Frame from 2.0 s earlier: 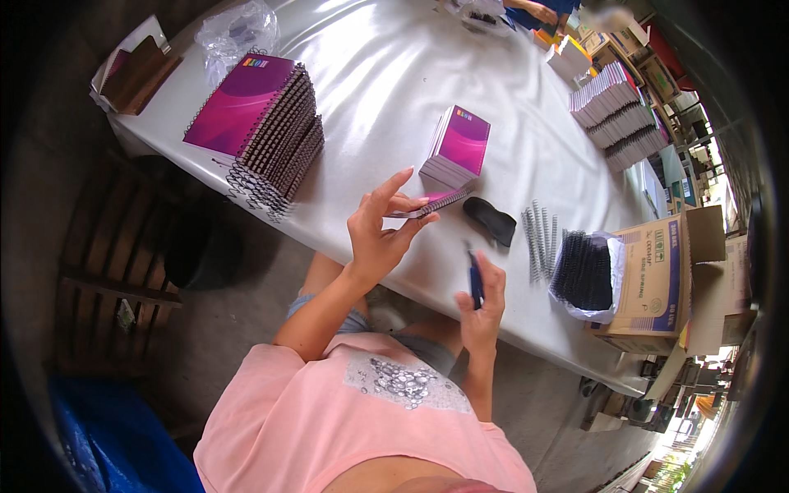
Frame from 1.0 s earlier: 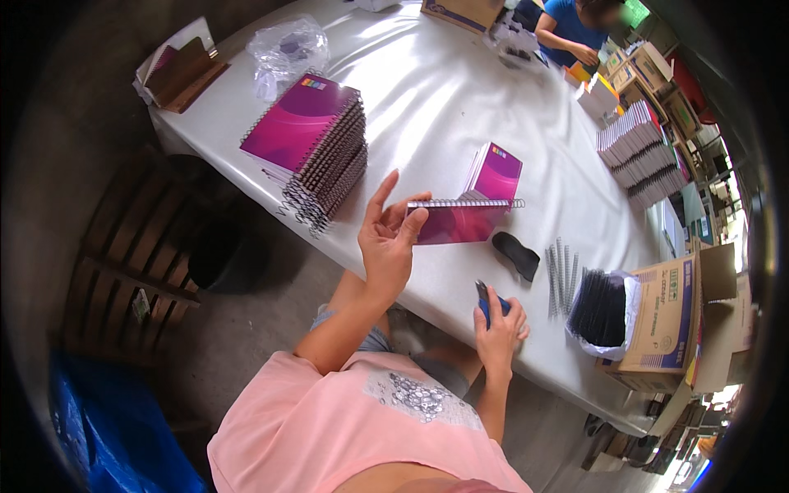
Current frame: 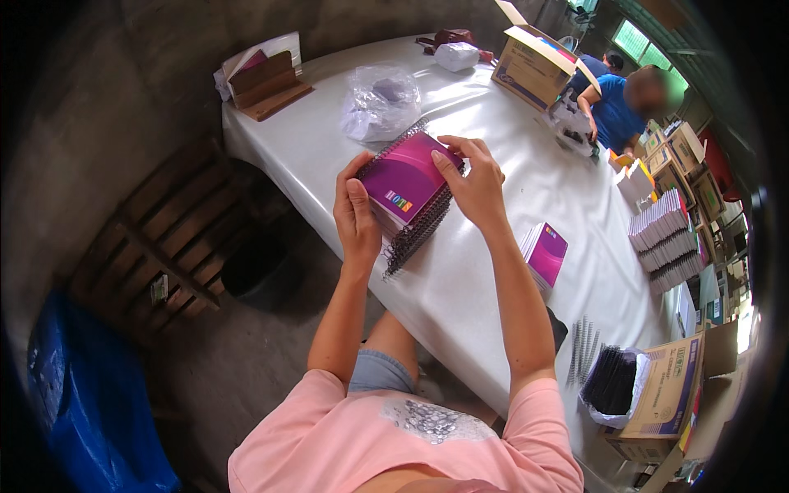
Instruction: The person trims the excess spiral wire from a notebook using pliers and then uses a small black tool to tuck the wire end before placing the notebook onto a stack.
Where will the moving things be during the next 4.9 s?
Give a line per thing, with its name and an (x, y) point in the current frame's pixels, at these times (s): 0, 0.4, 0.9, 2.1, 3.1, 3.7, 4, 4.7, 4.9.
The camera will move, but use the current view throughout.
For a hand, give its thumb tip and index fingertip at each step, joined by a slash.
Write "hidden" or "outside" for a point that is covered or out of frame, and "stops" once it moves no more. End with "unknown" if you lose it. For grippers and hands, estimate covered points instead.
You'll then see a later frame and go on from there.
magenta notebook: (547, 254) (547, 254) (519, 287) (488, 316) (497, 321) stops
flat black rubber tool: (556, 330) (556, 330) (556, 330) (556, 330) (556, 330) (542, 334) (543, 355) (523, 315) (510, 315)
black spiral wire coil: hidden hidden hidden (540, 347) (522, 344) (527, 368) (529, 364) (511, 330) (509, 328)
left hand: (359, 177)/(370, 155) (296, 213)/(294, 175) (529, 335)/(541, 301) (508, 338)/(504, 320) (509, 337)/(505, 317) (511, 344)/(500, 314) (509, 343)/(498, 315) (504, 331)/(499, 290) (504, 331)/(492, 276)
right hand: (438, 154)/(444, 138) (539, 213)/(565, 203) (531, 306)/(538, 294) (532, 339)/(531, 329) (524, 343)/(522, 334) (531, 339)/(531, 333) (528, 342)/(523, 330) (531, 317)/(523, 301) (522, 313)/(516, 295)

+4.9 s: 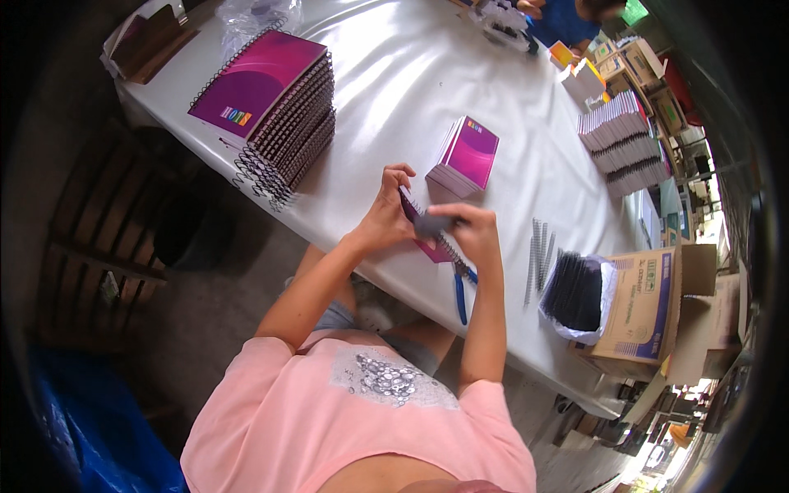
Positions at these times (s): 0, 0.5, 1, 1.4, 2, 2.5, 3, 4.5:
magenta notebook: (425, 234) (432, 232) (433, 211) (433, 199) (442, 202) (398, 109) (261, 106) (258, 76)
magenta notebook: (472, 152) (472, 152) (472, 152) (472, 152) (472, 152) (472, 152) (472, 152) (441, 223)
blue-handled pliers: (461, 286) (461, 286) (477, 275) (446, 265) (475, 280) hidden hidden (506, 301)
flat black rubber tool: (435, 226) (501, 212) (515, 230) stops
black spiral wire coil: (441, 239) (442, 225) (445, 210) (446, 204) (453, 184) (383, 63) (213, 86) (289, 89)
left hand: (436, 244)/(410, 181) (432, 225)/(408, 189) (438, 220)/(412, 159) (432, 221)/(414, 167) (408, 186)/(387, 149) (230, 168)/(185, 132) (194, 112)/(208, 78) (450, 245)/(453, 204)
right hand: (455, 220)/(444, 200) (505, 239)/(512, 214) (462, 277)/(479, 256) (432, 268)/(443, 237) (470, 283)/(482, 264) (450, 93)/(471, 59) (209, 87)/(172, 48) (453, 245)/(465, 222)

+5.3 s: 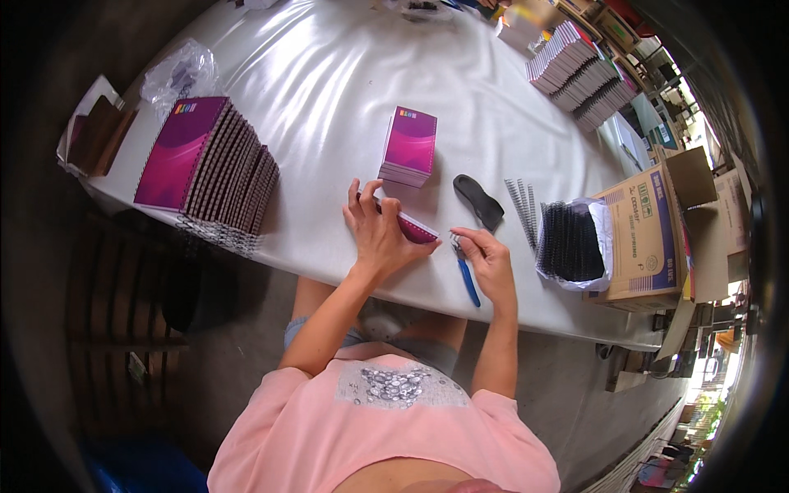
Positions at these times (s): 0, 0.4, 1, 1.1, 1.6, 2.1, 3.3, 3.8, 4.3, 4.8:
magenta notebook: (412, 228) (410, 231) (408, 227) (407, 226) (408, 225) (404, 226) (395, 244) (405, 245) (394, 240) (410, 244)
flat black rubber tool: (478, 202) (478, 202) (478, 202) (478, 202) (478, 202) (478, 202) (444, 243) (444, 234) (425, 246) (442, 199)
black spiral wire coil: (457, 242) (446, 239) (447, 242) (448, 243) (461, 241) (450, 249) (450, 281) (443, 264) (432, 260) (417, 236)
left hand: (429, 236)/(397, 207) (423, 236)/(393, 207) (432, 237)/(394, 206) (434, 239)/(394, 205) (433, 242)/(394, 204) (426, 241)/(398, 207) (419, 263)/(392, 229) (414, 258)/(392, 226) (415, 258)/(373, 208) (406, 238)/(371, 208)
right hand: (463, 239)/(457, 230) (448, 239)/(439, 229) (435, 245)/(428, 233) (434, 246)/(432, 227) (447, 241)/(447, 232) (445, 241)/(445, 217) (445, 247)/(438, 236) (443, 240)/(432, 226) (426, 232)/(409, 221) (459, 215)/(460, 189)

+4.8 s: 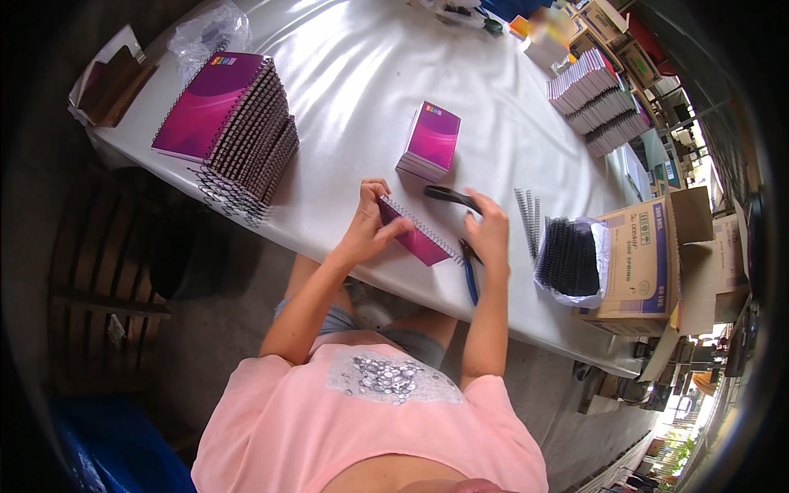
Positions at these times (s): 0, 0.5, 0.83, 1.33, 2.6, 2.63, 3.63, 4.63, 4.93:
magenta notebook: (415, 237) (401, 211) (399, 193) (398, 200) (204, 103) stops
magenta notebook: (434, 136) (434, 136) (434, 136) (434, 136) (434, 136) (434, 136) (419, 229) (406, 232) (407, 232)
blue-handled pliers: (471, 269) (464, 272) (423, 256) (433, 266) (497, 279) stops
flat black rubber tool: (452, 197) (458, 217) stops
black spiral wire coil: (424, 229) (415, 207) (412, 197) (403, 179) (174, 96) stops
left hand: (414, 230)/(383, 195) (405, 220)/(379, 180) (390, 219)/(371, 176) (359, 192)/(323, 160) (147, 147)/(137, 132) (135, 157)/(125, 142) (436, 250)/(428, 214) (430, 247)/(414, 228) (430, 246)/(416, 224)
right hand: (466, 215)/(470, 190) (453, 280)/(469, 253) (408, 269)/(415, 237) (426, 278)/(435, 247) (297, 49)/(317, 23) (319, 50)/(343, 21) (485, 230)/(499, 207) (452, 245)/(451, 232) (445, 252)/(441, 241)

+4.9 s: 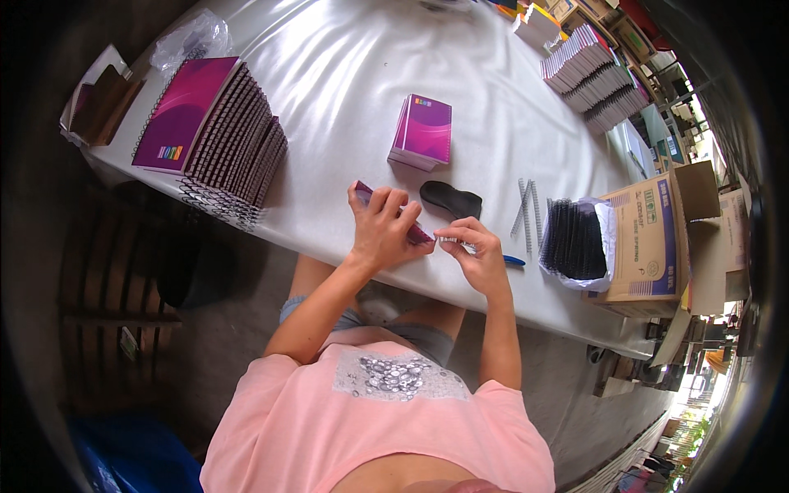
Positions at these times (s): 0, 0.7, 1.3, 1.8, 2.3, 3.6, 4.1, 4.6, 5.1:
magenta notebook: (404, 223) (404, 218) (404, 219) (397, 218) (411, 223) (409, 230) (410, 237) (420, 228) (409, 223)
flat black rubber tool: (451, 200) (441, 197) (463, 241) (436, 232) (432, 207) (474, 242) (448, 243) (452, 180) (400, 201)
black spiral wire coil: (455, 242) (452, 265) (461, 266) (455, 260) (452, 241) (444, 266) (439, 258) (442, 232) (430, 217)
left hand: (429, 236)/(413, 215) (428, 239)/(411, 208) (426, 244)/(404, 219) (423, 242)/(396, 213) (421, 231)/(394, 198) (410, 241)/(401, 220) (412, 240)/(404, 212) (416, 232)/(396, 193) (413, 225)/(390, 201)
right hand: (444, 242)/(438, 231) (455, 227)/(451, 203) (451, 236)/(443, 226) (450, 227)/(440, 215) (438, 215)/(427, 200) (484, 221)/(483, 204) (447, 231)/(436, 216) (467, 206)/(467, 188) (415, 219)/(421, 203)

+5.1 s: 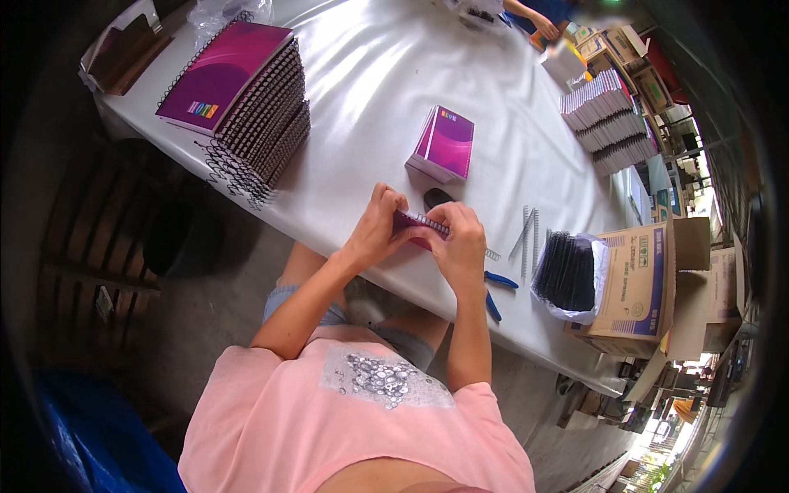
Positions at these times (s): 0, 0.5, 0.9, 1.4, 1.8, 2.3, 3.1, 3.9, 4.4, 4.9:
magenta notebook: (415, 230) (411, 229) (418, 245) (413, 249) (412, 249) (413, 244) (424, 222) (431, 253) (381, 188) (372, 174)
blue-handled pliers: (494, 290) (494, 290) (494, 290) (494, 290) (494, 290) (494, 290) (448, 244) (472, 255) (406, 252) (396, 275)
flat black rubber tool: (439, 200) (439, 200) (439, 200) (436, 235) (427, 219) (443, 217) stops
black spiral wire coil: (438, 228) (433, 229) (441, 255) (431, 261) (425, 255) (428, 243) (428, 222) (435, 238) (396, 191) (404, 168)
left hand: (420, 233)/(402, 205) (419, 236)/(402, 203) (414, 247)/(399, 207) (414, 256)/(398, 202) (414, 255)/(396, 202) (406, 221)/(391, 203) (415, 233)/(428, 216) (440, 259)/(443, 234) (380, 214)/(376, 192) (373, 220)/(378, 205)
right hand: (423, 227)/(432, 212) (424, 233)/(426, 220) (455, 228)/(460, 207) (439, 240)/(430, 228) (440, 226)/(423, 212) (482, 256)/(497, 225) (439, 247)/(449, 221) (445, 253)/(448, 228) (400, 258)/(412, 230) (398, 287)/(387, 259)

